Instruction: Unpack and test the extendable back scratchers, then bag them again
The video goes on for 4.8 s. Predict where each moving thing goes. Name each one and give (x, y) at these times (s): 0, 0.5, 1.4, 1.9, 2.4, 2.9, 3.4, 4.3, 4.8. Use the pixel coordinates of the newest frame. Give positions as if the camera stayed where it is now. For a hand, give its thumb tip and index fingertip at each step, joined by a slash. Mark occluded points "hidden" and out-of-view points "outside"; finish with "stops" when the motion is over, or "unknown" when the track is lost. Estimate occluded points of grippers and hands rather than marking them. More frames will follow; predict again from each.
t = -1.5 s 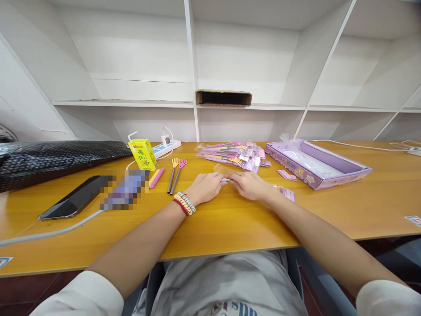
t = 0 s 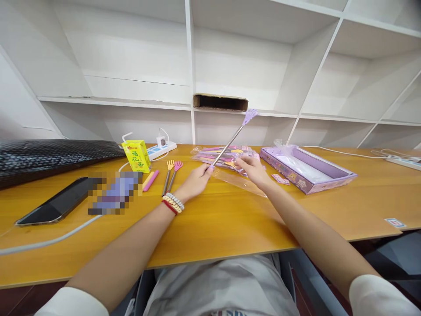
purple telescopic back scratcher: (231, 141) (244, 150) (253, 150) (239, 145) (252, 152) (258, 149) (254, 151) (268, 148) (275, 144)
purple handle grip: (210, 169) (219, 179) (225, 177) (219, 178) (221, 182) (226, 176) (225, 181) (225, 179) (224, 170)
left hand: (214, 168)/(213, 175) (227, 183)/(224, 181) (232, 178)/(226, 184) (230, 186)/(225, 179) (228, 184)/(226, 184) (232, 176)/(225, 178) (233, 187)/(229, 182) (238, 181)/(226, 181) (227, 171)/(224, 177)
right hand: (237, 159)/(236, 163) (221, 155)/(233, 163) (226, 157)/(240, 162) (220, 166)/(227, 162) (220, 165)/(237, 168) (228, 158)/(243, 162) (227, 161)/(241, 165) (245, 146)/(256, 154) (277, 124)/(271, 145)

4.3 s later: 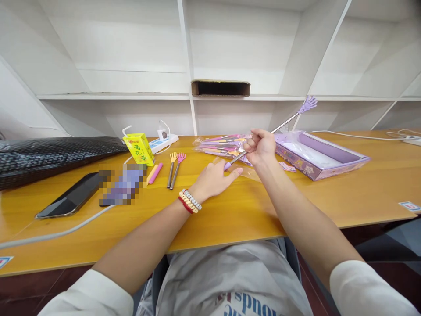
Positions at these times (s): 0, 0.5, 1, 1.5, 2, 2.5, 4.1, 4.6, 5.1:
purple telescopic back scratcher: (273, 133) (280, 127) (274, 144) (255, 155) (249, 158) (258, 152) (228, 148) (229, 147) (235, 150)
purple handle grip: (227, 167) (226, 157) (171, 153) (168, 158) (164, 164) (161, 170) stops
left hand: (241, 168)/(229, 169) (230, 159)/(227, 166) (176, 152)/(171, 156) (169, 161)/(162, 163) (168, 161)/(163, 161) (231, 178)/(231, 169) (161, 145)/(156, 156) (154, 142)/(148, 151) (181, 150)/(172, 158)
right hand: (248, 131)/(259, 139) (283, 104)/(276, 129) (282, 127)/(270, 143) (252, 144)/(244, 159) (242, 151)/(239, 162) (234, 159)/(232, 164) (306, 136)/(305, 141) (320, 137)/(321, 139) unknown

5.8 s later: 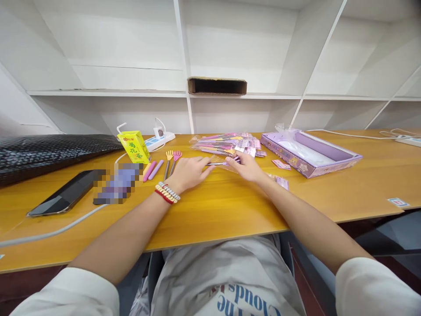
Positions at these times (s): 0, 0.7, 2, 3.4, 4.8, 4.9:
purple telescopic back scratcher: (218, 163) (218, 167) (224, 146) (226, 149) (216, 169) (215, 165)
left hand: (214, 168)/(208, 164) (214, 167)/(203, 171) (144, 145)/(140, 156) (164, 154)/(152, 156) (208, 170)/(205, 170) (205, 166)/(203, 166)
right hand: (227, 160)/(231, 163) (225, 161)/(237, 172) (304, 137)/(307, 139) unknown

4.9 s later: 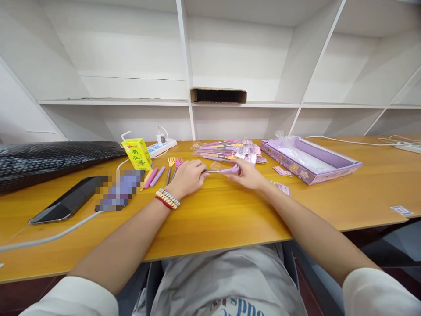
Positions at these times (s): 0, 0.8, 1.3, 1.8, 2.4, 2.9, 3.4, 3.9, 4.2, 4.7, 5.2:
purple telescopic back scratcher: (218, 172) (176, 160) (172, 172) stops
clear plastic sleeve bag: (218, 168) (240, 177) (240, 177) (239, 177) (225, 183) (219, 206) (229, 232) (229, 236) (227, 236) (203, 231) (196, 234)
small purple label card: (284, 189) (284, 188) (284, 187) (283, 187) (278, 185) (251, 172) (226, 182) (225, 185) (224, 185) (223, 179) (220, 181)
left hand: (207, 173)/(205, 173) (180, 162)/(177, 169) (176, 167)/(170, 171) unknown
right hand: (230, 176)/(228, 164) (231, 179)/(230, 174) (232, 181)/(231, 178) (233, 178)/(232, 177) (232, 188)/(230, 182) (226, 198)/(222, 187) (232, 183)/(231, 176) (229, 183)/(226, 181) (228, 181)/(226, 182) (229, 171)/(228, 168) (227, 181)/(223, 178)

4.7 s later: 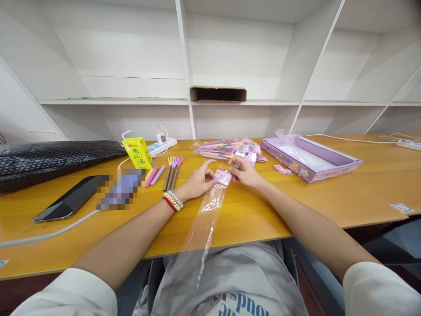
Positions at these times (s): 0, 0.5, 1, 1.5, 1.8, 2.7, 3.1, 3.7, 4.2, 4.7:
clear plastic sleeve bag: (203, 228) (196, 232) (198, 227) (196, 223) (195, 221) (206, 228) (206, 227) (217, 209) (307, 112) (306, 147)
small purple label card: (222, 177) (220, 179) (254, 151) (284, 170) (279, 168) stops
left hand: (218, 181)/(218, 162) (215, 182)/(218, 169) (211, 182)/(216, 166) (211, 182)/(215, 165) (212, 183)/(217, 166) (220, 186)/(221, 168) (219, 183)/(221, 168) (214, 170)/(213, 158) (210, 171)/(208, 163) (212, 180)/(212, 173)
right hand: (228, 170)/(228, 166) (226, 180)/(222, 176) (252, 150)/(253, 153) (282, 162)/(284, 160) (278, 164)/(284, 160) (224, 187)/(225, 188) (222, 185)/(227, 187) (240, 165)/(243, 172) (302, 149)/(309, 149) (300, 154)/(311, 154)

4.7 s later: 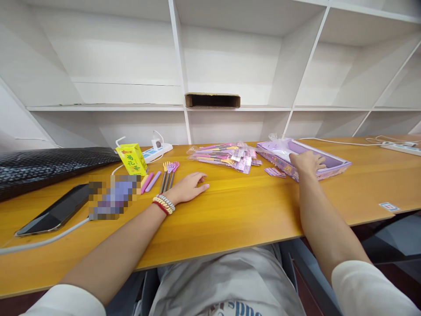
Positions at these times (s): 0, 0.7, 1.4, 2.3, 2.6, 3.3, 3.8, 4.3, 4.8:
packaged purple back scratcher: hidden hidden hidden hidden hidden (220, 153) (221, 152) (221, 153) (232, 149)
right hand: (293, 157)/(304, 157) (287, 155)/(287, 155) (304, 152)/(304, 150) (285, 154)/(292, 142) (280, 155)/(286, 153) (235, 173)/(232, 159) (235, 169)/(235, 156) (235, 168)/(236, 158) (244, 157)/(254, 137)

